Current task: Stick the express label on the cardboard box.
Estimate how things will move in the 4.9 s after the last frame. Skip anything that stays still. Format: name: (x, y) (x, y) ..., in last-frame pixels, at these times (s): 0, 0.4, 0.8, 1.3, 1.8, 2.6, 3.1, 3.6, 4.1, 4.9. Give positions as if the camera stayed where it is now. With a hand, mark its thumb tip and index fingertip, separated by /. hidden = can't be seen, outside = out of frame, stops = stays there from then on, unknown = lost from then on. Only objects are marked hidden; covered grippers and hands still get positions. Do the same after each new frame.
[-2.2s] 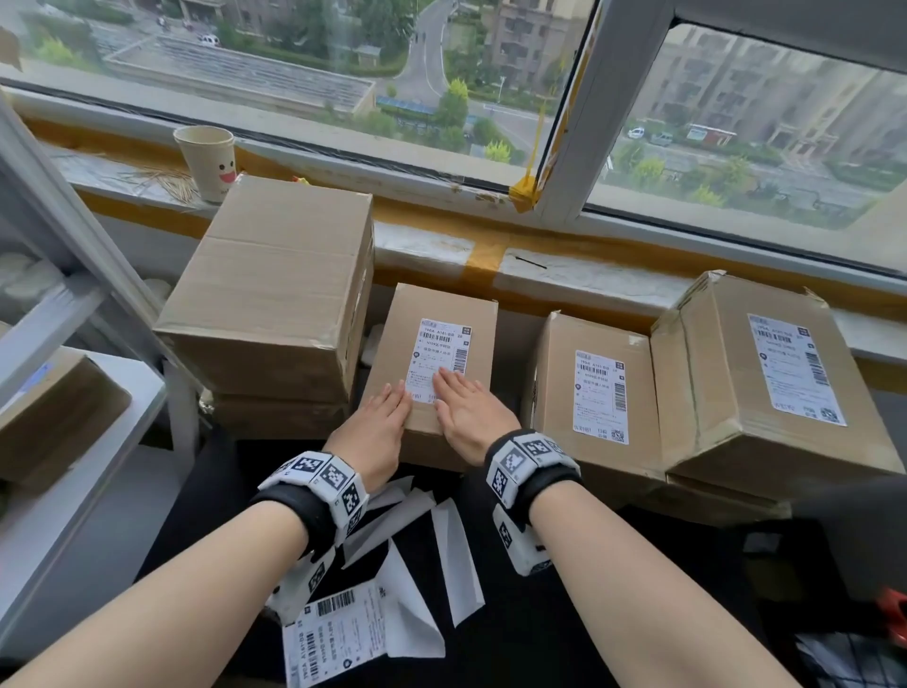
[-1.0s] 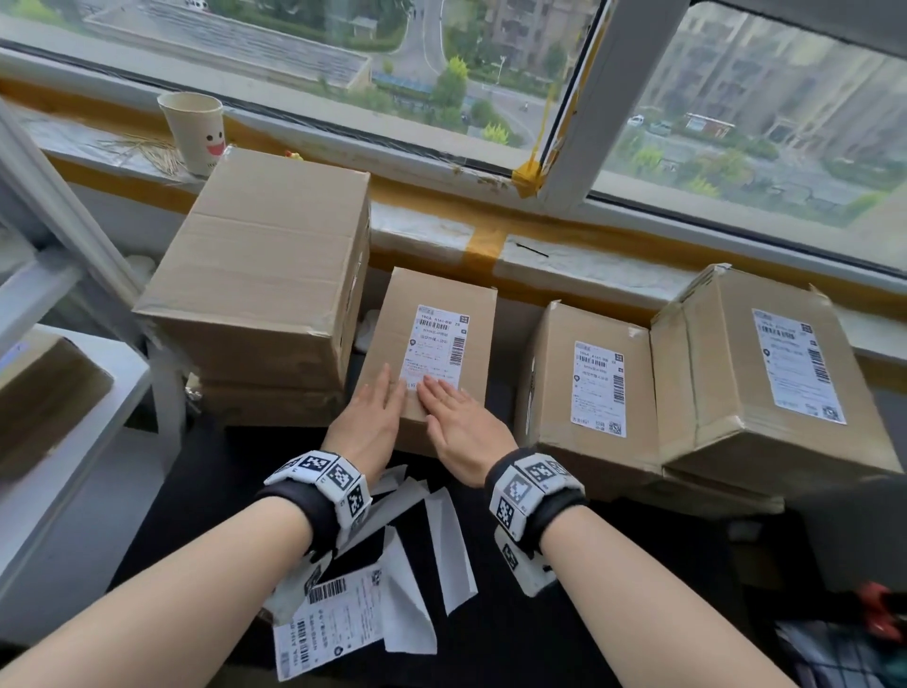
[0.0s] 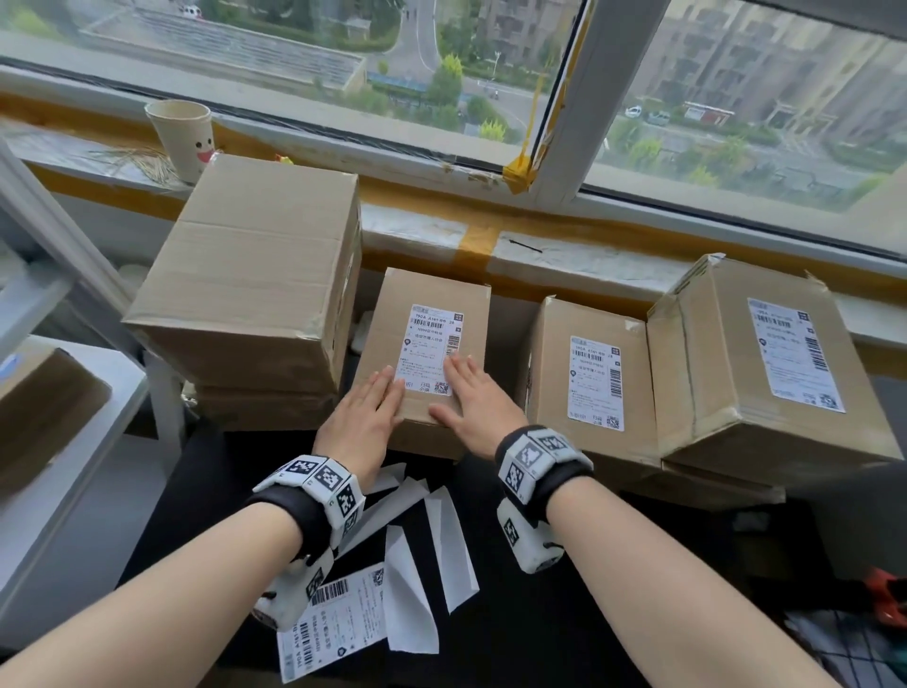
small cardboard box: (424, 355) (424, 355) (438, 353) (566, 308) (633, 359) (651, 356) stops
small cardboard box: (252, 270) (252, 270) (252, 270) (252, 270) (252, 270) (252, 270) (252, 270) (280, 265) (449, 291) (439, 349)
left hand: (395, 411)/(401, 366) (404, 410)/(384, 363) (364, 403)/(368, 374) (483, 353)/(483, 320) (577, 380)/(566, 352) (459, 379)/(449, 336) (188, 340)/(187, 315) (154, 305)/(152, 284) (360, 354)/(359, 338) (377, 446)/(370, 413)
right hand: (431, 403)/(448, 354) (460, 417)/(478, 383) (496, 418)/(503, 390) (644, 401)/(655, 369) (739, 428)/(738, 402) (573, 399)/(565, 361) (309, 349)/(325, 331) (308, 319)/(327, 287) (484, 369)/(504, 341) (472, 445)/(477, 414)

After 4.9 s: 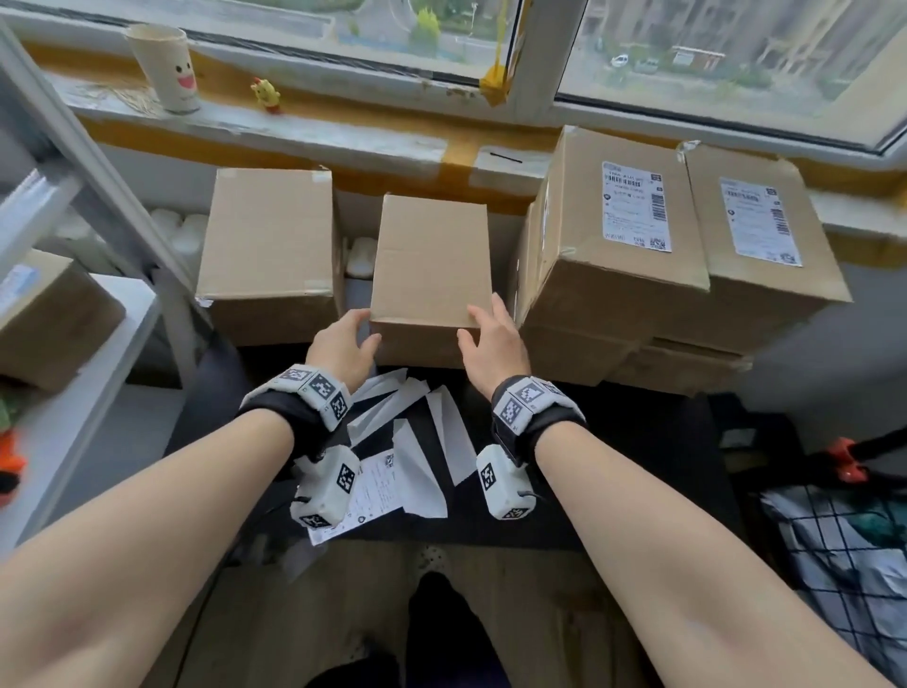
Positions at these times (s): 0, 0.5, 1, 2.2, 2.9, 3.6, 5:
small cardboard box: (431, 277) (450, 272) stops
white express label: (302, 557) (302, 557) (302, 557) (302, 557) (301, 602) (215, 648) (352, 341)
left hand: (377, 335)/(368, 310) (283, 521)/(285, 493) (255, 672)/(254, 659) (307, 625)/(305, 614) (306, 631)/(305, 619) (205, 684)/(207, 656) (331, 364)/(333, 367)
right hand: (464, 328)/(468, 305) (322, 513)/(321, 494) (309, 642)/(311, 629) (328, 573)/(321, 558) (316, 592)/(309, 583) (255, 650)/(252, 646) (336, 376)/(336, 362)

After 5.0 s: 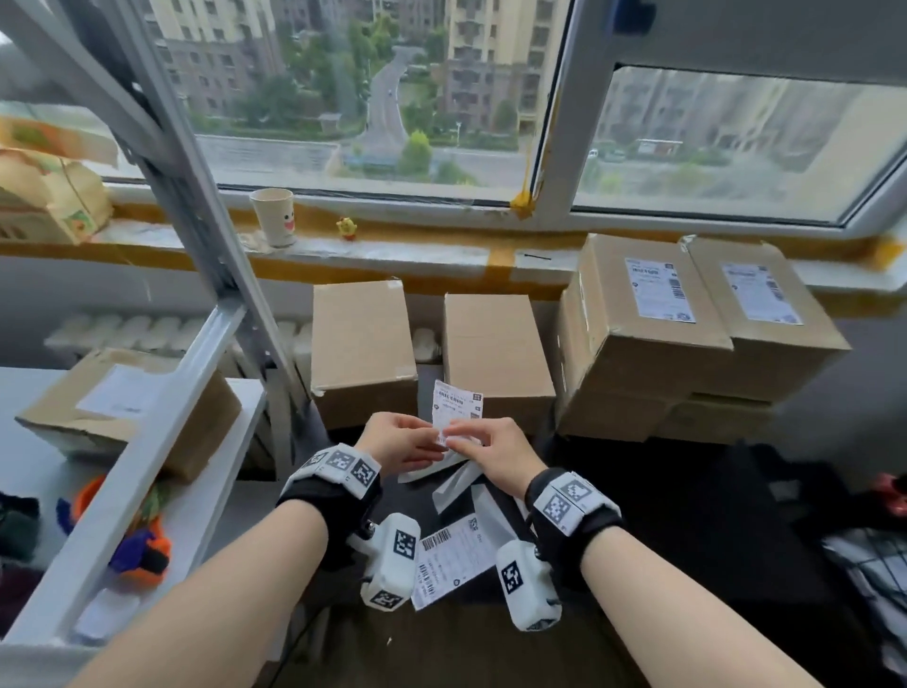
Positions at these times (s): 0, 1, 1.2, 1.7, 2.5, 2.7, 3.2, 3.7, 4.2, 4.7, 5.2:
white express label: (456, 411) (473, 408) (471, 411) (466, 426) (453, 442) (466, 435) (491, 420) (473, 402) (478, 391) (490, 331) (495, 347)
translucent label backing paper: hidden hidden hidden hidden hidden (441, 466) (419, 476) (417, 471) (401, 488) stops
left hand: (440, 432)/(441, 434) (476, 385)/(474, 392) (475, 387)/(472, 394) (473, 406)/(469, 407) (426, 466)/(420, 469) (419, 485)/(415, 474) (390, 500)/(390, 499) (417, 418)/(419, 431) (461, 355)/(453, 366) (478, 331)/(475, 333) (483, 349)/(480, 343)
right hand: (446, 441)/(441, 430) (481, 396)/(469, 396) (478, 400)/(467, 399) (473, 406)/(462, 408) (472, 428)/(471, 432) (494, 418)/(491, 421) (518, 403)/(516, 400) (491, 391)/(488, 389) (474, 381)/(474, 373) (519, 342)/(529, 341) (514, 358)/(524, 352)

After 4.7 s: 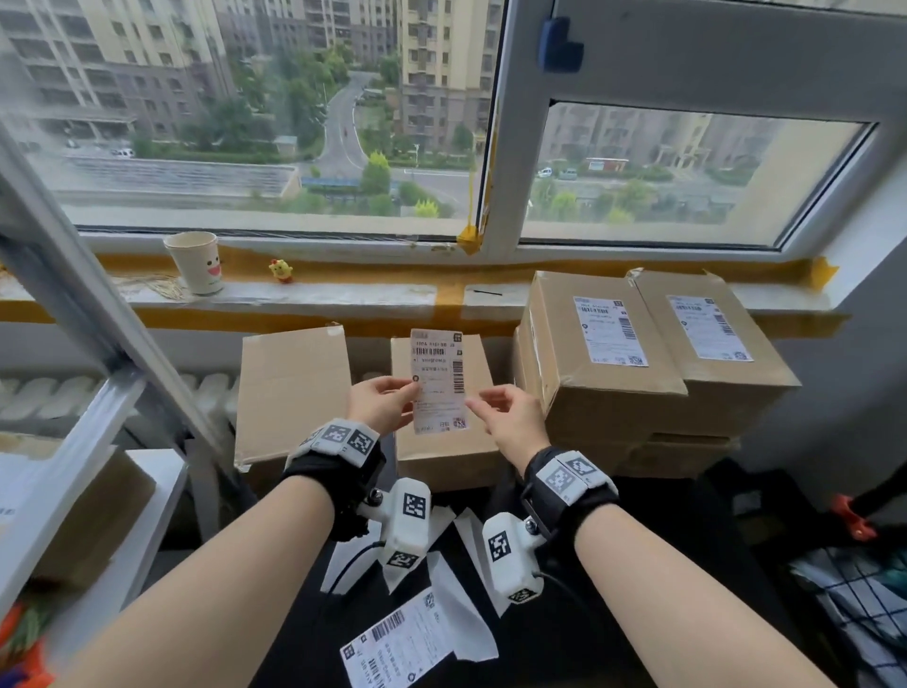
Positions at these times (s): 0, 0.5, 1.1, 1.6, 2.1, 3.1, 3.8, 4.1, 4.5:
white express label: (438, 380) (447, 392) (448, 399) stops
left hand: (420, 387)/(419, 389) (432, 400)/(428, 393) (437, 402)/(420, 386) (433, 405)/(422, 394) (419, 425)/(404, 391) stops
right hand: (466, 397)/(478, 393) (466, 407)/(476, 400) (468, 405)/(483, 391) (467, 407)/(482, 396) (424, 391)/(422, 370) (439, 420)/(433, 392) (475, 449)/(470, 422) (484, 445)/(481, 421) (467, 411)/(470, 391)

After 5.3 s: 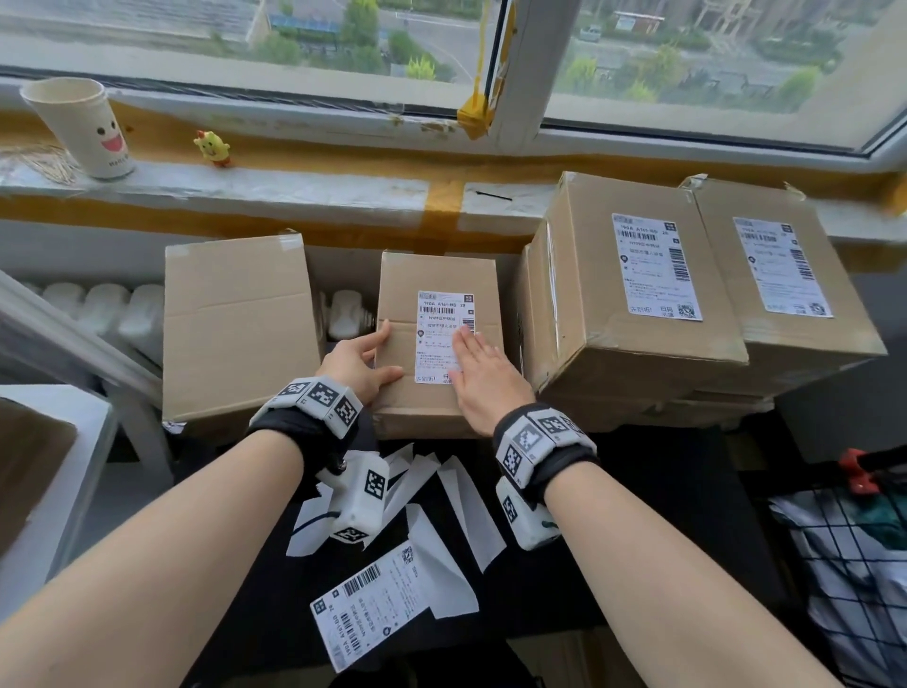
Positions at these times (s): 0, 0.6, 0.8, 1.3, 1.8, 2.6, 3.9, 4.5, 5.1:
white express label: (370, 604) (370, 604) (370, 604) (370, 604) (370, 604) (375, 596) (319, 474) (308, 393) (311, 394)
left hand: (402, 368)/(385, 320) (389, 380)/(365, 361) (380, 391)/(371, 370) (383, 390)/(371, 373) (354, 543)/(359, 522) outside/(339, 681) (293, 417)/(294, 403) (302, 354)/(314, 365) (305, 352)/(310, 358)
right hand: (452, 366)/(455, 331) (485, 400)/(507, 360) (482, 395)/(503, 356) (480, 384)/(493, 353) (425, 547)/(423, 501) (404, 651)/(389, 604) (323, 426)/(321, 421) (307, 386)/(308, 356) (304, 371)/(303, 354)

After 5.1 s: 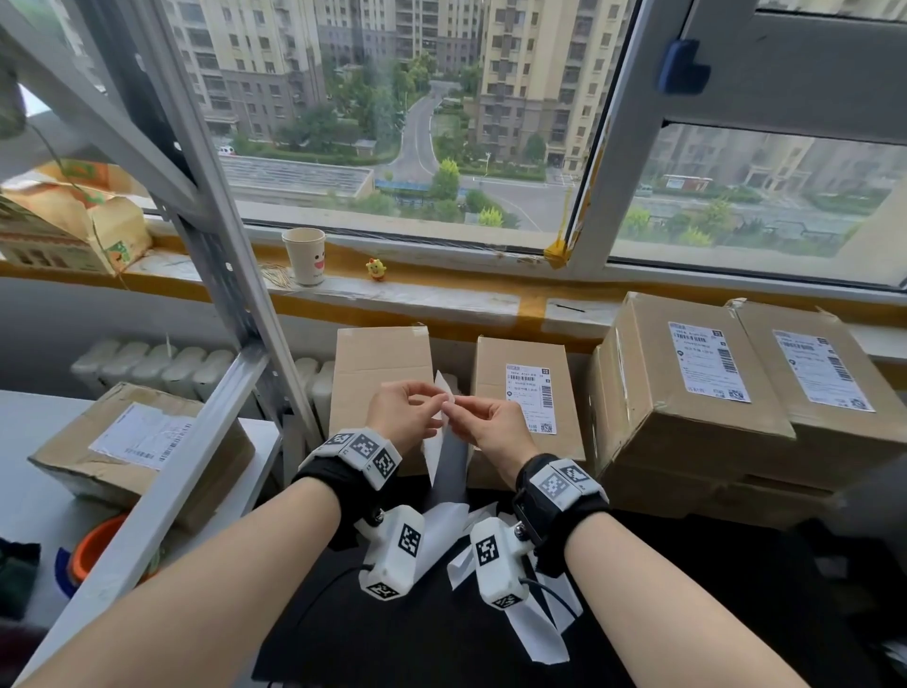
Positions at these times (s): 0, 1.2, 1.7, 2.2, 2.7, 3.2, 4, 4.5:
white express label: (441, 428) (534, 454) (480, 459) (431, 436) (406, 399) (386, 383) stops
left hand: (447, 394)/(449, 398) (403, 507)/(409, 511) (458, 478)/(460, 469) (425, 429)/(428, 428) (392, 396)/(393, 385) (367, 379)/(353, 364) (368, 379)/(357, 366) (376, 402)/(363, 389)
right hand: (446, 405)/(443, 396) (568, 436)/(562, 438) (507, 442)/(499, 448) (449, 411)/(438, 424) (425, 395)/(428, 394) (401, 377)/(414, 369) (403, 377)/(413, 366) (396, 383)/(397, 359)

